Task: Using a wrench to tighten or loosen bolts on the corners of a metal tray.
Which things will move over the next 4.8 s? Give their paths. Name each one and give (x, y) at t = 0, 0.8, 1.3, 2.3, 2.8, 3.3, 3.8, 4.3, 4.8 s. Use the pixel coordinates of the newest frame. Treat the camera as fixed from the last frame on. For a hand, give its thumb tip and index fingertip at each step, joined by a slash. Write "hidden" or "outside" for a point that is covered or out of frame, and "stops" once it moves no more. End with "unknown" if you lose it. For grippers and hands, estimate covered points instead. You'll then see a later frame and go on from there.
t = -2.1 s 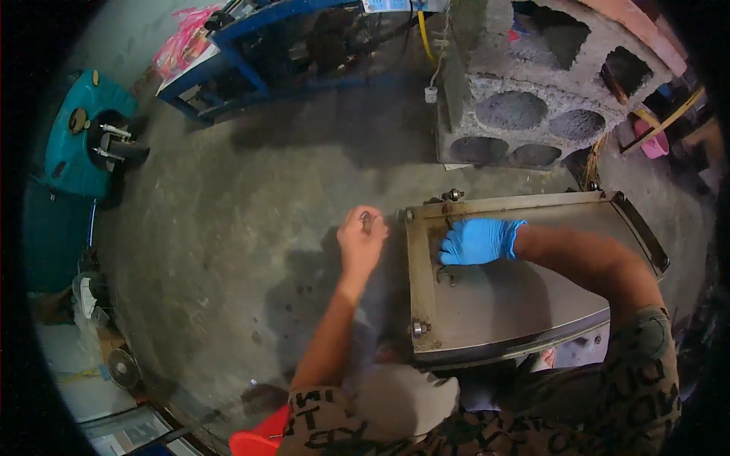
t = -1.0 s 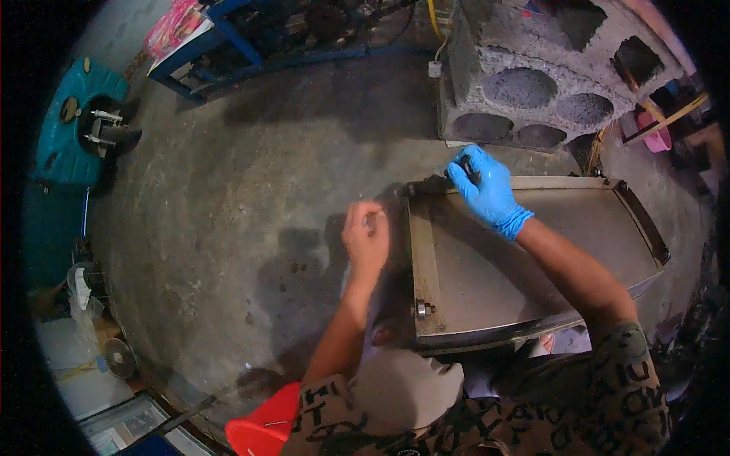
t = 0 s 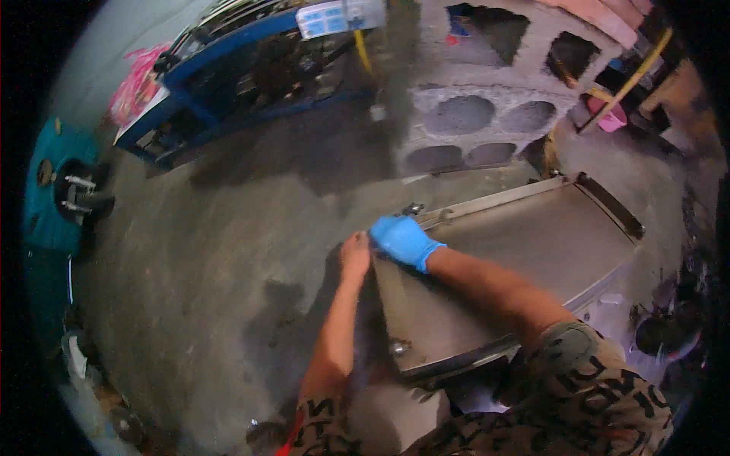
silver combination wrench: (359, 238) (357, 241) (367, 237) (361, 239) (343, 242) (343, 243) (357, 240) (356, 244) (338, 242)
dark open-end wrench: (432, 225) (432, 225) (432, 225) (432, 225) (432, 225) (432, 225) (432, 225) (430, 219) (642, 283)
bearing roller with bolt: (374, 237) (369, 238) (379, 233) (378, 232) (378, 233) (377, 233) (377, 234) (421, 214) (628, 284)
left hand: (364, 233)/(361, 234) (360, 234)/(359, 235) (365, 233)/(364, 234) (368, 232)/(367, 234) (352, 234)/(356, 234) (347, 236)/(351, 240) (363, 233)/(363, 237) (361, 235)/(360, 239) (350, 233)/(348, 240)
right hand: (381, 239)/(383, 235) (374, 232)/(376, 227) (379, 232)/(380, 226) (386, 230)/(387, 225) (356, 241)/(361, 230) (362, 244)/(364, 238) (383, 236)/(384, 230) (425, 231)/(426, 216) (621, 297)/(620, 288)

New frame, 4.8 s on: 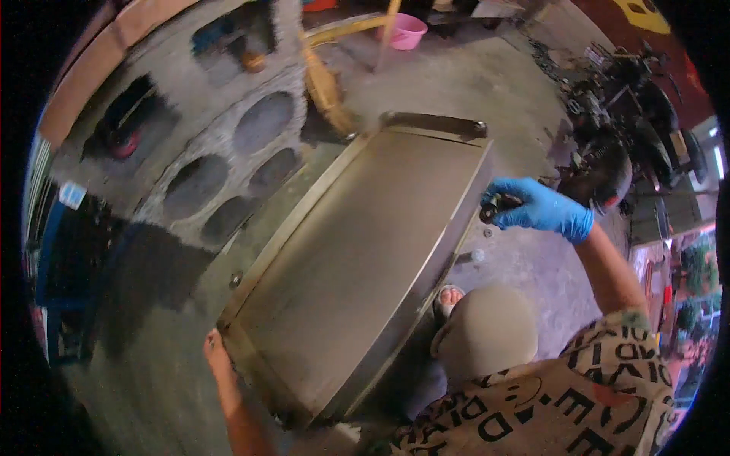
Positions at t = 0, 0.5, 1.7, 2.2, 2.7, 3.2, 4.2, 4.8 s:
silver combination wrench: (212, 341) (201, 337) (212, 254) (229, 300) (247, 239) (378, 114) (383, 111) (390, 108)
dark open-end wrench: (505, 202) (491, 270) (518, 224) (497, 170) (471, 116) (443, 70) (399, 104) (436, 85)
bearing roller with bolt: (487, 213) (488, 273) stops
left hand: (213, 329)/(220, 332) (209, 328)/(205, 333) (228, 228)/(236, 226) (226, 279)/(235, 276) (262, 217)/(262, 230) (369, 97)/(367, 105) (376, 94)/(375, 105) (380, 87)/(381, 100)
right hand: (493, 224)/(486, 212) (491, 279)/(497, 276) (506, 232)/(510, 221) (283, 280)/(283, 278) (320, 195)/(319, 190) (425, 63)/(425, 70) (397, 123)/(391, 124) (421, 105)/(412, 105)

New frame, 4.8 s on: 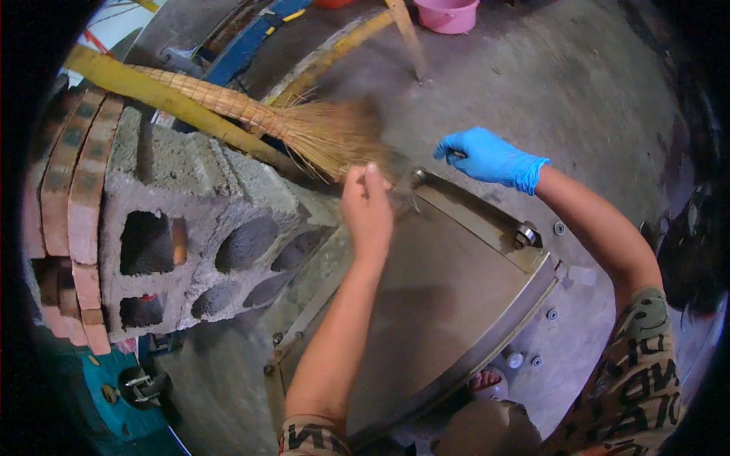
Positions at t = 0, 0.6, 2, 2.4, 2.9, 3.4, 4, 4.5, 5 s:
silver combination wrench: (391, 194) (380, 181) (374, 187) (378, 191) (380, 172) (388, 191) (400, 206) (387, 169) (404, 164)
dark open-end wrench: (452, 154) (447, 134) hidden (385, 122) (377, 112) (361, 118) (352, 117) (346, 122) (399, 120)
left hand: (371, 165)/(379, 181) (369, 156)/(373, 170) (368, 164)/(373, 173) (371, 166)/(374, 176) (373, 143)/(375, 152) (392, 170)/(391, 179) (411, 185)/(407, 202) (396, 151)/(398, 157) (393, 150)/(390, 147)
right hand: (456, 160)/(444, 158) (441, 136)/(443, 135) (381, 120)/(387, 119) (374, 127)/(381, 126) (366, 117)/(374, 118) (353, 126)/(356, 124) (347, 133)/(356, 133) (346, 131)/(350, 132) (387, 123)/(383, 131)

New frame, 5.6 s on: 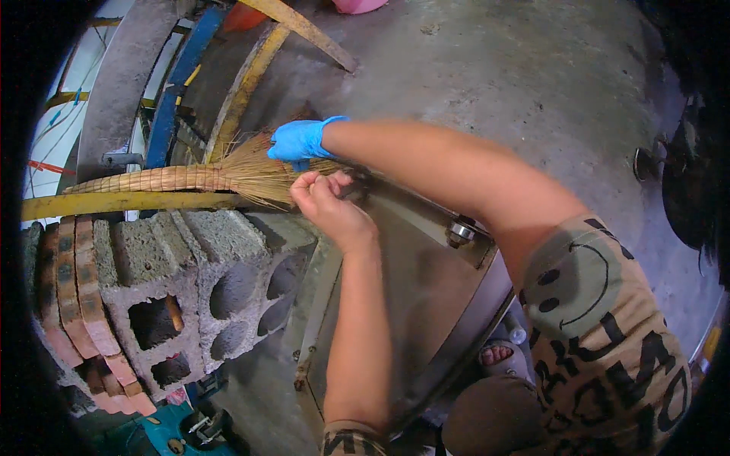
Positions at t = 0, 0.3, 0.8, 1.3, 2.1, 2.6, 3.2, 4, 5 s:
silver combination wrench: (325, 186) (322, 186) (328, 187) (321, 186) (329, 195) (338, 206) (319, 189) (321, 180) (311, 184)
dark open-end wrench: (275, 142) (273, 159) (274, 160) (277, 154) (281, 156) (284, 154) (280, 155) (282, 148) (284, 149)
left hand: (318, 179)/(316, 175) (315, 176)/(320, 179) (319, 180)/(321, 182) (325, 178)/(324, 178) (328, 187)/(330, 186) (326, 208)/(339, 216) (287, 173)/(290, 184) (276, 158)/(285, 170) (283, 169)/(295, 176)
right hand: (272, 158)/(285, 159) (271, 172)/(282, 166) (272, 174)/(288, 168) (281, 162)/(293, 163) (283, 163)/(294, 162) (281, 163)/(292, 161) (281, 164)/(297, 173) (284, 160)/(299, 172) (282, 156)/(290, 163)

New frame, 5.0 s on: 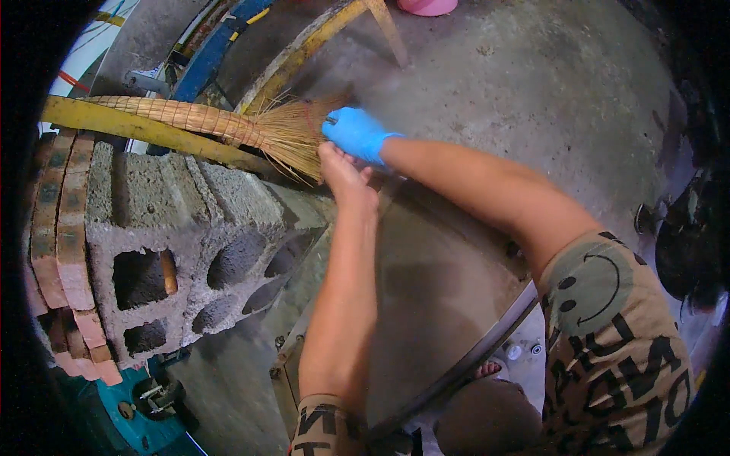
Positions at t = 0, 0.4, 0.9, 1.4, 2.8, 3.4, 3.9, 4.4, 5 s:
silver combination wrench: (356, 163) (341, 164) (349, 165) (363, 163) (338, 128) (333, 130) (365, 158) (359, 181) (407, 233)
dark open-end wrench: (331, 121) (333, 118) (336, 115) (337, 115) (355, 104) (356, 108) (395, 132) (436, 160) (418, 134)
left hand: (330, 140)/(341, 151) (339, 143)/(349, 149) (344, 148)/(354, 153) (334, 125)/(351, 131) (346, 115)/(348, 118) (344, 120)/(348, 121) (342, 144)/(337, 139) (346, 149)/(349, 150) (409, 177)/(408, 177)
right hand: (328, 127)/(332, 137) (331, 120)/(335, 123) (334, 118)/(336, 125) (330, 116)/(337, 116) (339, 102)/(346, 108) (338, 109)/(347, 116) (387, 147)/(389, 155) (460, 152)/(452, 159) (399, 137)/(407, 142)

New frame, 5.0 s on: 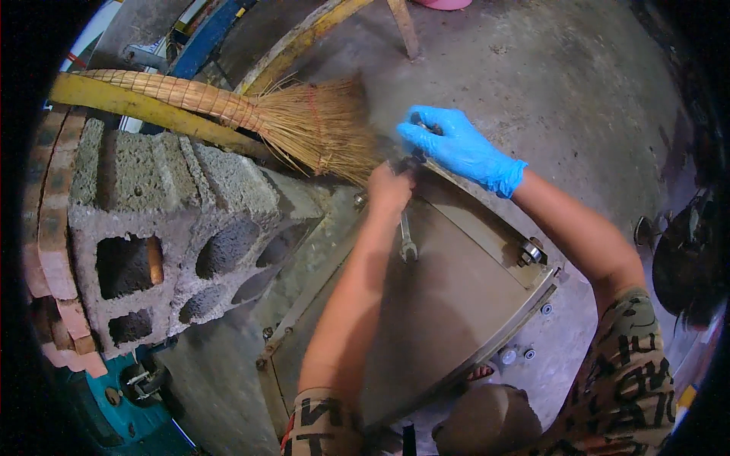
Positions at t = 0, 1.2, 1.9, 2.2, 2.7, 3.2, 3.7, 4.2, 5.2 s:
silver combination wrench: (405, 230) (415, 226) (431, 209) (433, 206) (412, 198) (418, 199) (412, 196) (412, 194) (432, 202)
dark open-end wrench: (424, 128) (459, 146) (462, 152) (462, 153) (445, 144) (453, 147) (449, 146) (450, 146) (463, 150)
bearing roller with bolt: (405, 163) (414, 165) (417, 168) (416, 167) (409, 167) (421, 173) stops
left hand: (410, 172)/(409, 172) (403, 165)/(409, 170) (401, 160)/(405, 163) (403, 164)/(406, 167) (393, 157)/(395, 157) (400, 159)/(401, 164) (393, 159)/(398, 163) (401, 159)/(400, 163) (410, 161)/(408, 164)
right hand: (406, 129)/(412, 135) (447, 153)/(436, 159) (447, 159)/(436, 163) (447, 156)/(435, 161) (434, 152)/(430, 162) (438, 154)/(434, 164) (434, 153)/(430, 163) (436, 155)/(433, 165) (444, 153)/(436, 162)

